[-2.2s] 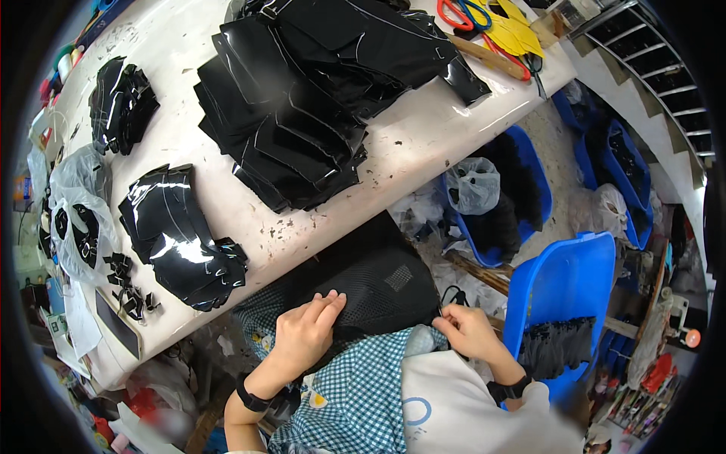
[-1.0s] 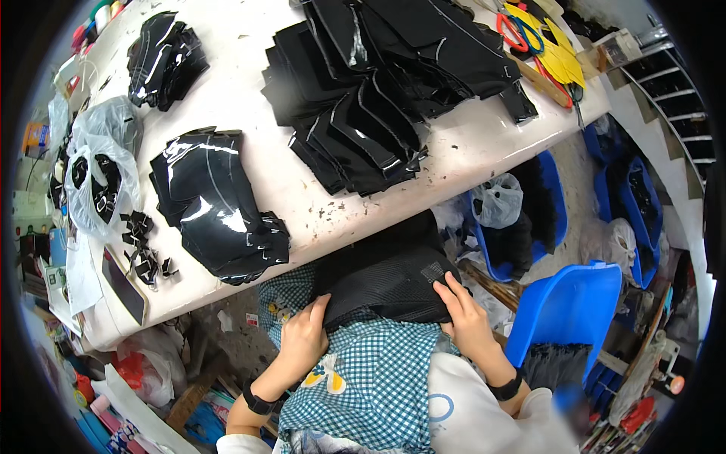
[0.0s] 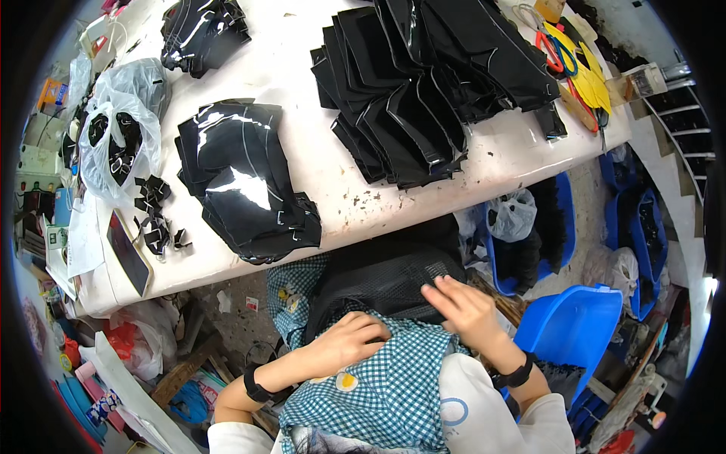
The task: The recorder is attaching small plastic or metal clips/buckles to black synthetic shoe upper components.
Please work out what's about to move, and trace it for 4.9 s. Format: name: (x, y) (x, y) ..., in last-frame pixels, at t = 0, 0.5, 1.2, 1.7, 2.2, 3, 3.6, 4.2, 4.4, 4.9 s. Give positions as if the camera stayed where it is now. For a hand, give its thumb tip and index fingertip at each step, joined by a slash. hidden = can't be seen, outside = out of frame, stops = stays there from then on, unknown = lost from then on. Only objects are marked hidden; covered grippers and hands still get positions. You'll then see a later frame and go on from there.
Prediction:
left hand: (373, 356)/(381, 345) (347, 315)/(341, 287) (361, 297)/(355, 282) (317, 380)/(319, 381) (314, 381)/(316, 380) (272, 339)/(275, 334) (349, 285)/(349, 240) (353, 241)/(344, 241) (351, 250)/(351, 268) (375, 290)/(371, 255)
right hand: (447, 308)/(427, 287) (454, 292)/(436, 267) (451, 304)/(428, 293) (460, 321)/(445, 305) (473, 320)/(463, 303) (469, 259)/(447, 277) (441, 338)/(446, 288) (449, 258)/(432, 263) (451, 266)/(430, 280) (461, 291)/(435, 309)

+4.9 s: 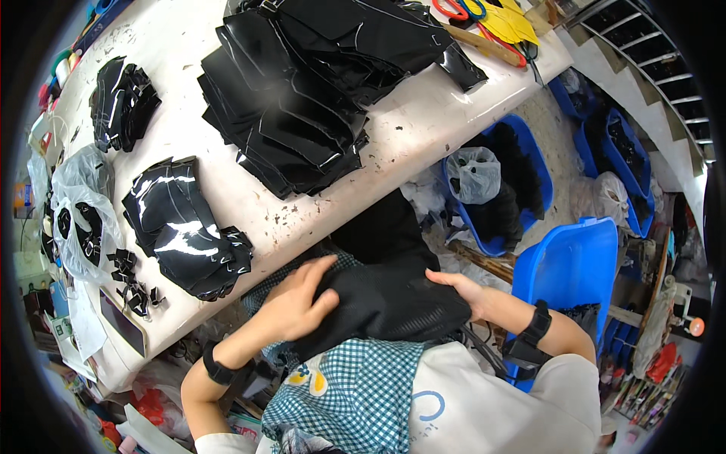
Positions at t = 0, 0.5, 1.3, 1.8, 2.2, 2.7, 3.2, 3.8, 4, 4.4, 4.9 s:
left hand: (334, 295)/(325, 262) (308, 318)/(321, 295) (306, 322)/(321, 306) (324, 320)/(342, 299) (341, 286)/(338, 280) (344, 311)/(346, 290) (350, 315)/(359, 298) (329, 301)/(329, 281) (356, 321)/(359, 312) (334, 316)/(334, 314) (316, 323)/(299, 304)
right hand: (427, 271)/(409, 295) (465, 323)/(431, 342) (451, 298)/(451, 294) (461, 325)/(469, 311) (424, 331)/(411, 280) (420, 283)/(423, 273) (397, 271)/(395, 259) (424, 317)/(419, 296) (412, 308)/(408, 284) (395, 344)/(375, 336) (395, 320)/(376, 315)

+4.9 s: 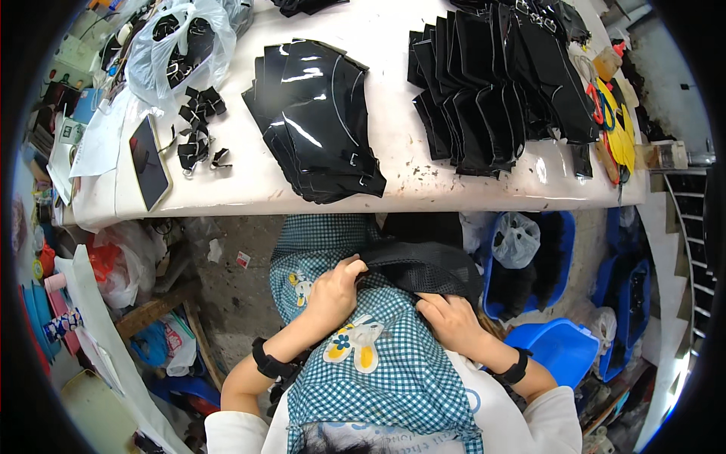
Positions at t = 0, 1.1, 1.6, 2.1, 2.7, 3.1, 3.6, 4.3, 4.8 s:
left hand: (353, 280)/(358, 254) (332, 367)/(332, 361) (340, 369)/(344, 364) (349, 378)/(354, 375) (374, 409)/(379, 409) (369, 418)/(374, 419) (291, 331)/(294, 313) (387, 333)/(399, 332) (423, 308)/(430, 299)
right hand: (429, 316)/(418, 302) (424, 282)/(411, 276) (446, 293)/(436, 288) (481, 316)/(473, 309) (462, 299)/(454, 294) (459, 291)/(449, 289) (393, 259)/(384, 249) (443, 303)/(452, 285) (459, 260)/(469, 256)

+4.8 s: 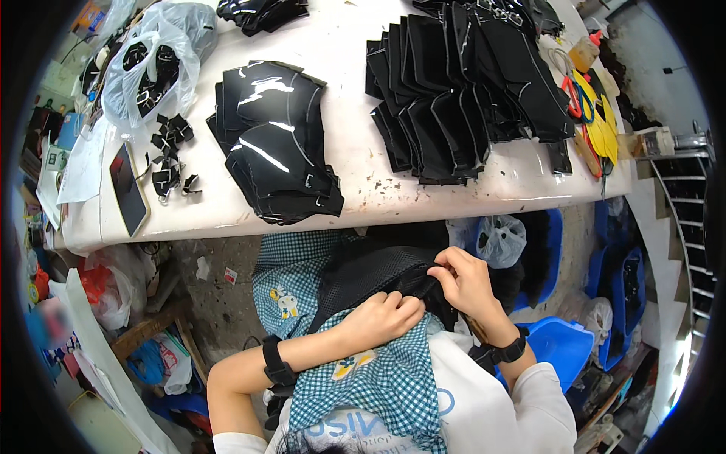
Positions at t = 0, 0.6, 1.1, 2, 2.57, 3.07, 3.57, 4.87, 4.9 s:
left hand: (400, 318)/(407, 308) (392, 307)/(375, 295) (401, 300)/(390, 296) (327, 350)/(321, 347) (355, 316)/(362, 303) (384, 285)/(402, 268) (368, 325)/(378, 293) (369, 411)/(366, 405) (372, 412)/(369, 406)
right hand: (432, 268)/(442, 264) (435, 271)/(444, 269) (434, 273)/(444, 270) (408, 282)/(417, 276) (432, 329)/(442, 319) (450, 321)/(441, 306) (451, 334)/(436, 317) (365, 296)/(324, 288) (370, 290)/(330, 285)

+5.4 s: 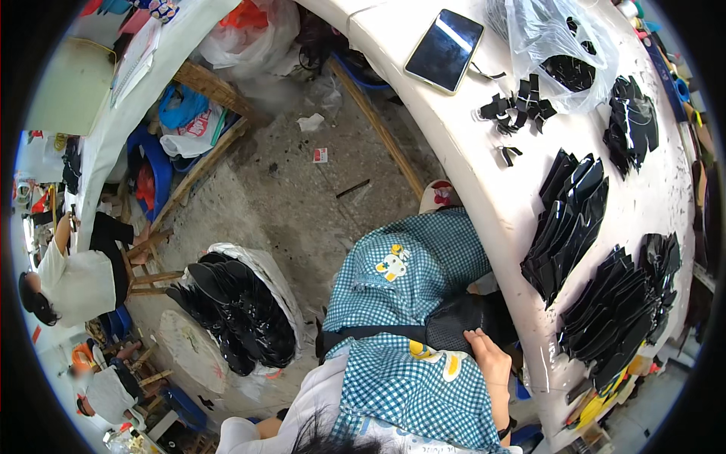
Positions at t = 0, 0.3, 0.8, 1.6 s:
left hand: (290, 387)/(289, 381) (282, 379)/(281, 374) (298, 342)/(296, 335) (474, 362)/(484, 361)
right hand: (473, 344)/(470, 333) (468, 353)/(472, 333) (454, 390)/(487, 359) (476, 380)/(483, 381)

